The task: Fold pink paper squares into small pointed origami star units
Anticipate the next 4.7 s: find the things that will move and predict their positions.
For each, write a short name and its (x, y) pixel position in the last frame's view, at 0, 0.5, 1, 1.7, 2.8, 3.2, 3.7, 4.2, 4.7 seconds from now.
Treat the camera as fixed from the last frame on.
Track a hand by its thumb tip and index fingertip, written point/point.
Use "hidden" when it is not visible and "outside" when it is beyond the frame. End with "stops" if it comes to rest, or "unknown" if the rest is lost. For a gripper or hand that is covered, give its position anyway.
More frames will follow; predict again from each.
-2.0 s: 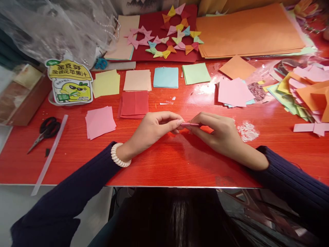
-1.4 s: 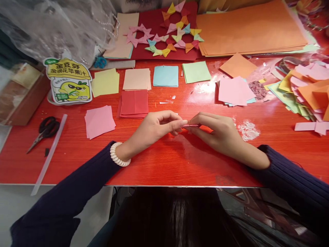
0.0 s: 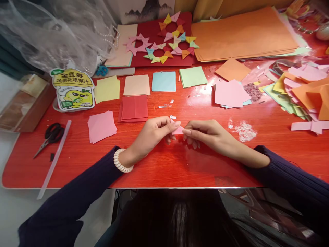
small folded pink origami unit: (177, 129) (180, 131) (178, 127) (178, 128) (165, 110) (165, 110) (168, 104) stops
pink paper square: (233, 93) (233, 93) (233, 93) (233, 93) (233, 93) (229, 90) (237, 77) (194, 113) (191, 116)
left hand: (182, 124)/(174, 135) (185, 127)/(179, 136) (186, 131)/(178, 136) (185, 131)/(180, 136) (160, 108)/(161, 106) (156, 112)/(164, 109) (159, 115)/(168, 110) (174, 118)/(175, 106) (182, 139)/(187, 126)
right hand: (185, 130)/(189, 141) (183, 128)/(188, 136) (186, 129)/(191, 138) (186, 134)/(195, 140) (216, 102)/(221, 83) (214, 102)/(222, 85) (234, 95)/(222, 79) (216, 112)/(217, 75) (197, 112)/(189, 100)

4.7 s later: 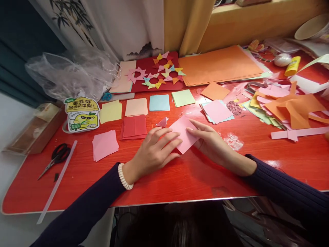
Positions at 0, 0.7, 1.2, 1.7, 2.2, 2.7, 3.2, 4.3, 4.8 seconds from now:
pink paper square: (182, 133) (180, 140) (175, 145) (171, 147) (171, 148) (173, 146) (173, 144) (176, 142) (179, 133)
left hand: (178, 153)/(181, 141) (173, 138)/(171, 139) (174, 140)/(175, 141) (176, 141)/(175, 144) (175, 141)/(175, 144) (182, 150)/(167, 155) (179, 149)/(172, 159) (179, 146)/(162, 152) (175, 141)/(170, 134)
right hand: (188, 128)/(181, 119) (179, 142)/(175, 138) (179, 142)/(175, 145) (179, 143)/(176, 148) (178, 143)/(177, 149) (180, 142)/(184, 151) (179, 145)/(182, 152) (182, 148)/(194, 154) (184, 139)/(193, 147)

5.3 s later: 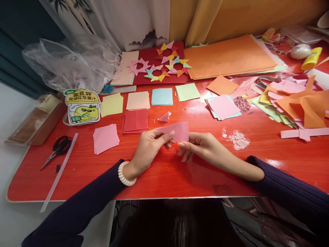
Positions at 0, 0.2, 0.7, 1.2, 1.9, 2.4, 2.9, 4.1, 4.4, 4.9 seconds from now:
pink paper square: (177, 132) (176, 131) (165, 126) (176, 138) (181, 140) (180, 143) (185, 139) (176, 141) stops
left hand: (175, 133)/(174, 140) (173, 130)/(174, 138) (157, 120)/(160, 131) (150, 113)/(157, 124) (165, 129)/(174, 130) (168, 140)/(180, 129) (181, 158)/(188, 145) (178, 136)/(179, 137) stops
right hand: (180, 143)/(179, 150) (179, 143)/(179, 150) (177, 157)/(176, 154) (178, 151)/(185, 159) (188, 127)/(175, 135) (183, 140)/(178, 144) (186, 133)/(180, 133) (181, 141)/(180, 147) stops

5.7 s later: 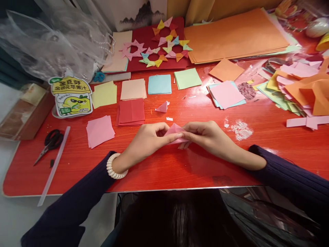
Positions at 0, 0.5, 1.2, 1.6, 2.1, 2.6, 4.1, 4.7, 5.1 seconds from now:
pink paper square: (175, 132) (174, 134) (176, 131) (175, 130) (176, 125) (168, 116) (182, 125) (181, 127) (176, 135)
left hand: (183, 136)/(171, 142) (180, 140)/(175, 146) (181, 139)/(175, 145) (184, 140)/(175, 146) (176, 132)/(159, 143) (162, 123)/(158, 132) (166, 127)/(175, 114) (171, 131)/(173, 132) (167, 136)/(177, 131)
right hand: (180, 135)/(182, 141) (179, 136)/(180, 142) (180, 141)/(181, 149) (178, 139)/(185, 146) (181, 134)/(189, 142) (199, 114)/(202, 122) (191, 119)/(187, 135) (185, 134)/(187, 138) (191, 134)/(181, 118)

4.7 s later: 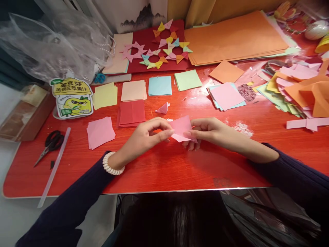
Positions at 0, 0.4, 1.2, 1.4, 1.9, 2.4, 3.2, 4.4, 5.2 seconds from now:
pink paper square: (181, 129) (176, 136) (173, 135) (173, 135) (173, 134) (172, 134) (173, 133) (174, 137) (176, 136)
left hand: (172, 132)/(173, 133) (167, 138)/(177, 132) (171, 143)/(174, 133) (172, 146)/(172, 136) (170, 146)/(180, 143) (168, 148)/(181, 145) (169, 150)/(181, 144) (168, 142)/(176, 136) (167, 141)/(174, 139)
right hand: (185, 136)/(188, 139) (191, 136)/(181, 119) (185, 140)/(181, 143) (183, 140)/(181, 139) (182, 139)/(181, 133) (184, 138)/(182, 134) (183, 139)/(183, 135) (189, 142)/(179, 138) (189, 146)/(181, 148)

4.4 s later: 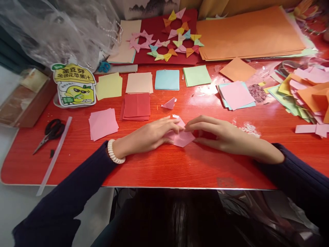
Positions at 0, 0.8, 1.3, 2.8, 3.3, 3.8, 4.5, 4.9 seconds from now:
left hand: (174, 138)/(182, 133) (173, 137)/(179, 135) (172, 138)/(181, 140) (174, 145)/(182, 144) (172, 144)/(182, 144) (173, 143)/(178, 140) (175, 139)/(179, 139) (174, 145)/(181, 144)
right hand: (196, 140)/(185, 135) (196, 143)/(187, 145) (190, 135)/(185, 138) (200, 144)/(190, 138) (206, 143)/(193, 138) (203, 141)/(190, 131) (190, 141)/(189, 144) (190, 139)/(193, 143)

